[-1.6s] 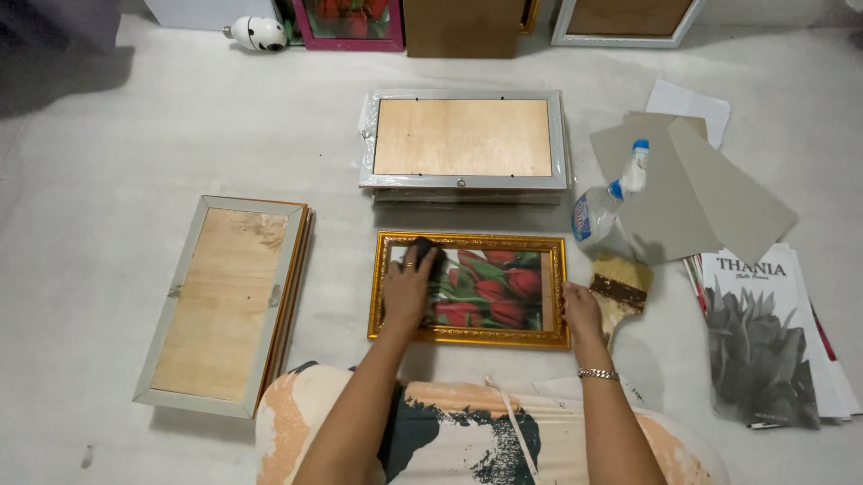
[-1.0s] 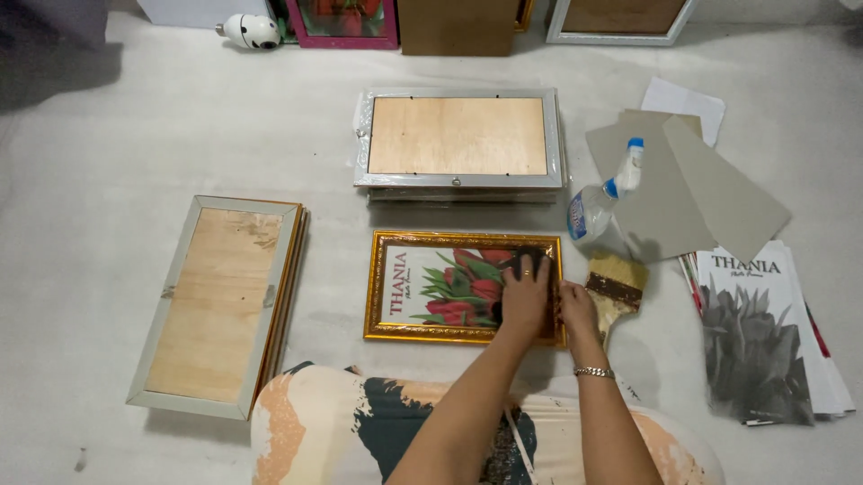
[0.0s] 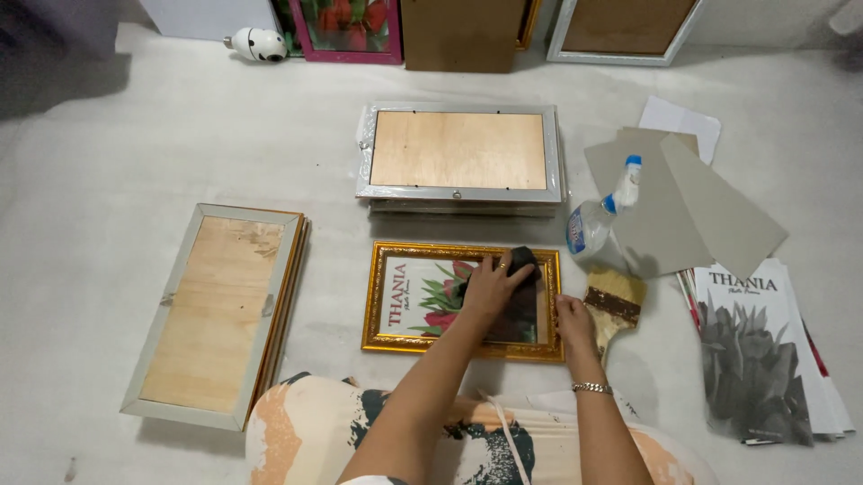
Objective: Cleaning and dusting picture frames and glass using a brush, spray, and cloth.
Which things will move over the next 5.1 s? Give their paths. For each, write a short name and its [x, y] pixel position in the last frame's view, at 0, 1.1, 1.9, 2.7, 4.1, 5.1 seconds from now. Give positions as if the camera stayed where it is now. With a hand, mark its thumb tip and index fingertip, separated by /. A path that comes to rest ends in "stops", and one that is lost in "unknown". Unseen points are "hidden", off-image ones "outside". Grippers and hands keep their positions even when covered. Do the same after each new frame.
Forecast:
black cleaning cloth: [516, 272] [471, 325] [438, 318] [412, 300] [400, 292] [451, 266]
left hand: [509, 281]/[530, 269] [468, 345]/[486, 327] [427, 329]/[448, 319] [404, 317]/[425, 299] [389, 311]/[409, 281] [452, 288]/[462, 263]

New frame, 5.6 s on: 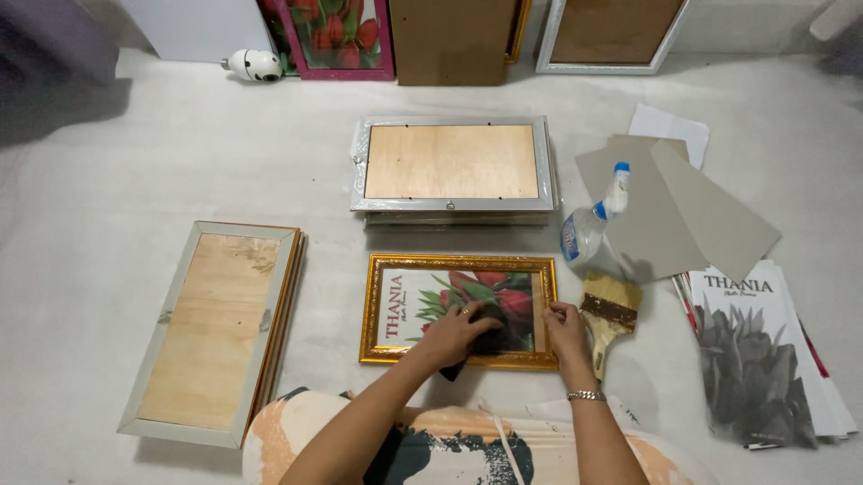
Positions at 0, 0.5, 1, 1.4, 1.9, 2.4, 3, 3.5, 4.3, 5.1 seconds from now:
black cleaning cloth: [483, 327] [512, 293] [513, 303] [525, 297] [524, 298] [539, 320] [539, 300] [538, 336] [491, 295] [453, 291]
left hand: [468, 341]/[495, 321] [505, 323]/[523, 295] [501, 318]/[525, 308] [521, 312]/[542, 296] [516, 311]/[539, 297] [534, 331]/[554, 317] [530, 312]/[556, 299] [528, 350]/[547, 336] [484, 309]/[505, 299] [441, 306]/[465, 291]
right hand: [546, 311]/[552, 307] [547, 310]/[554, 306] [547, 311]/[552, 307] [572, 304]/[572, 307] [579, 303]/[576, 304] [579, 304]/[578, 302] [580, 304]/[576, 301] [588, 305]/[582, 300] [579, 306]/[574, 301] [574, 306]/[569, 301]

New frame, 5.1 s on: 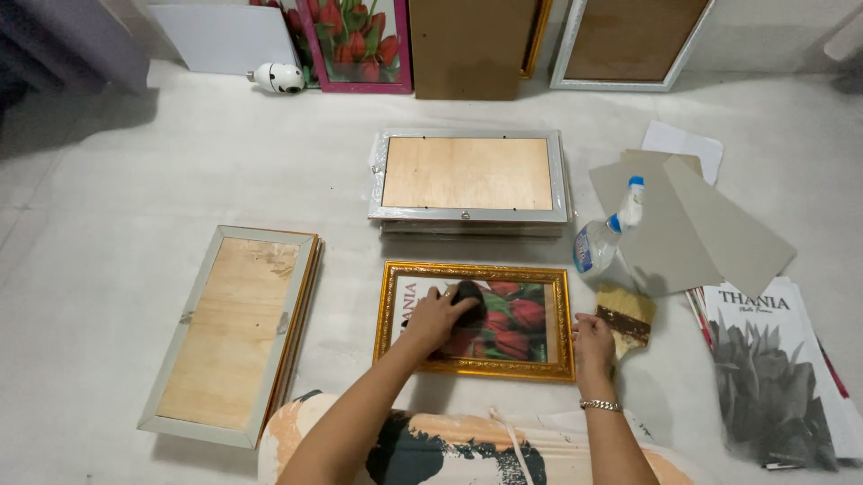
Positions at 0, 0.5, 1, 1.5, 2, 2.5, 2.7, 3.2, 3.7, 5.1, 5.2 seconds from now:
black cleaning cloth: [462, 302] [432, 303] [423, 340] [417, 282] [402, 349] [411, 266] [414, 289] [435, 309] [463, 320] [511, 297] [514, 285]
left hand: [450, 316]/[475, 302] [430, 319]/[442, 301] [410, 352]/[433, 337] [410, 294]/[430, 276] [390, 362]/[416, 344] [405, 286]/[417, 255] [406, 316]/[423, 284] [436, 323]/[448, 304] [458, 338]/[477, 317] [502, 310]/[524, 297] [508, 296]/[528, 282]

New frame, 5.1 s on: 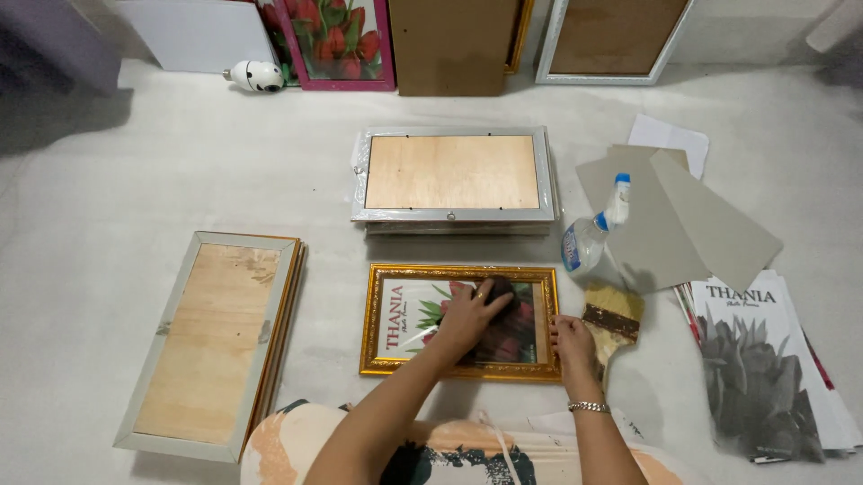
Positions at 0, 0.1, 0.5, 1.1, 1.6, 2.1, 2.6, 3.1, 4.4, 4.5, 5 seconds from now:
black cleaning cloth: [496, 298] [499, 286] [521, 349] [530, 286] [545, 363] [546, 279] [550, 351] [524, 373] [527, 307] [505, 305] [384, 311]
left hand: [488, 311]/[510, 298] [494, 296]/[514, 282] [517, 361]/[538, 348] [531, 299]/[548, 279] [539, 378]/[559, 371] [550, 296]/[565, 276] [554, 372]/[566, 361] [387, 309]/[358, 289] [365, 301]/[341, 294] stops
right hand: [559, 320]/[555, 317] [559, 319]/[556, 316] [562, 320]/[556, 319] [571, 321]/[565, 316] [586, 318]/[581, 311] [586, 313]/[582, 308] [590, 316]/[583, 311] [523, 347]/[557, 333] [522, 324]/[525, 295] [499, 323]/[502, 294] [387, 326]/[374, 294]

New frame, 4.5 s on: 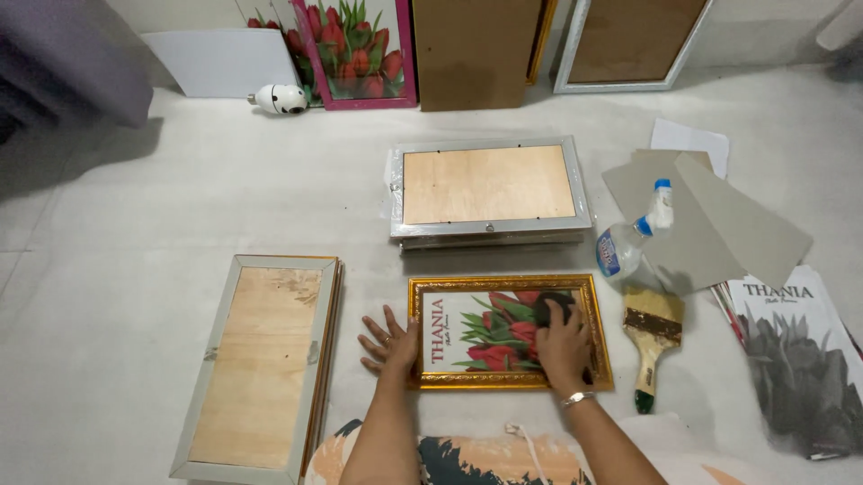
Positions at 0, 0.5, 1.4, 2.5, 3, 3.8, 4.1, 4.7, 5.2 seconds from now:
black cleaning cloth: [553, 313] [433, 324] [495, 293] [588, 296] [442, 305] [600, 313] [525, 310] [500, 349] [503, 337]
right hand: [548, 332]/[549, 302] [436, 340]/[422, 308] [483, 299]/[493, 280] [586, 304]/[593, 281] [437, 324]/[432, 294] [588, 331]/[594, 303] [515, 331]/[517, 301] [515, 370]/[492, 344] [501, 357]/[495, 330]

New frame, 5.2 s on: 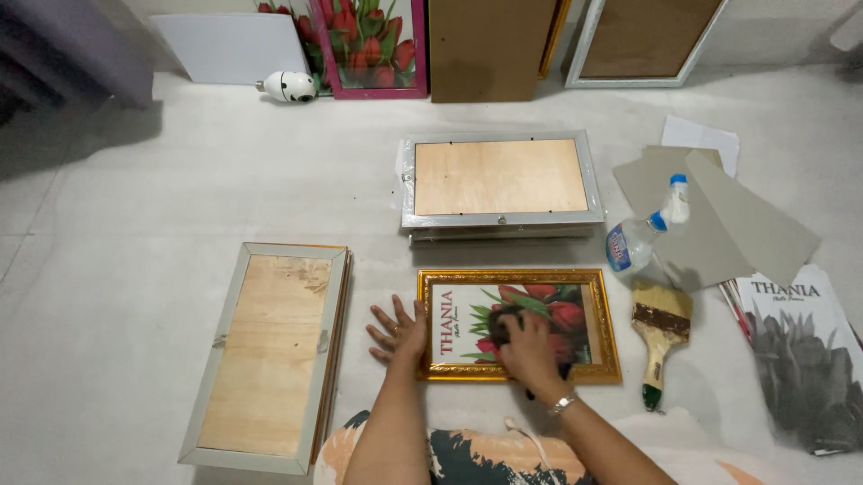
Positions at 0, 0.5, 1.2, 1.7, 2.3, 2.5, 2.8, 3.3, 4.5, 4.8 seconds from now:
black cleaning cloth: [511, 327] [481, 348] [481, 354] [511, 362] [510, 346] [443, 338] [508, 316] [506, 303] [488, 283] [422, 288]
right hand: [508, 347]/[503, 320] [490, 368]/[473, 347] [494, 374]/[471, 354] [528, 377]/[501, 371] [517, 367]/[498, 341] [448, 360]/[433, 332] [513, 335]/[496, 307] [495, 318]/[498, 288] [478, 297]/[481, 268] [428, 305]/[410, 283]

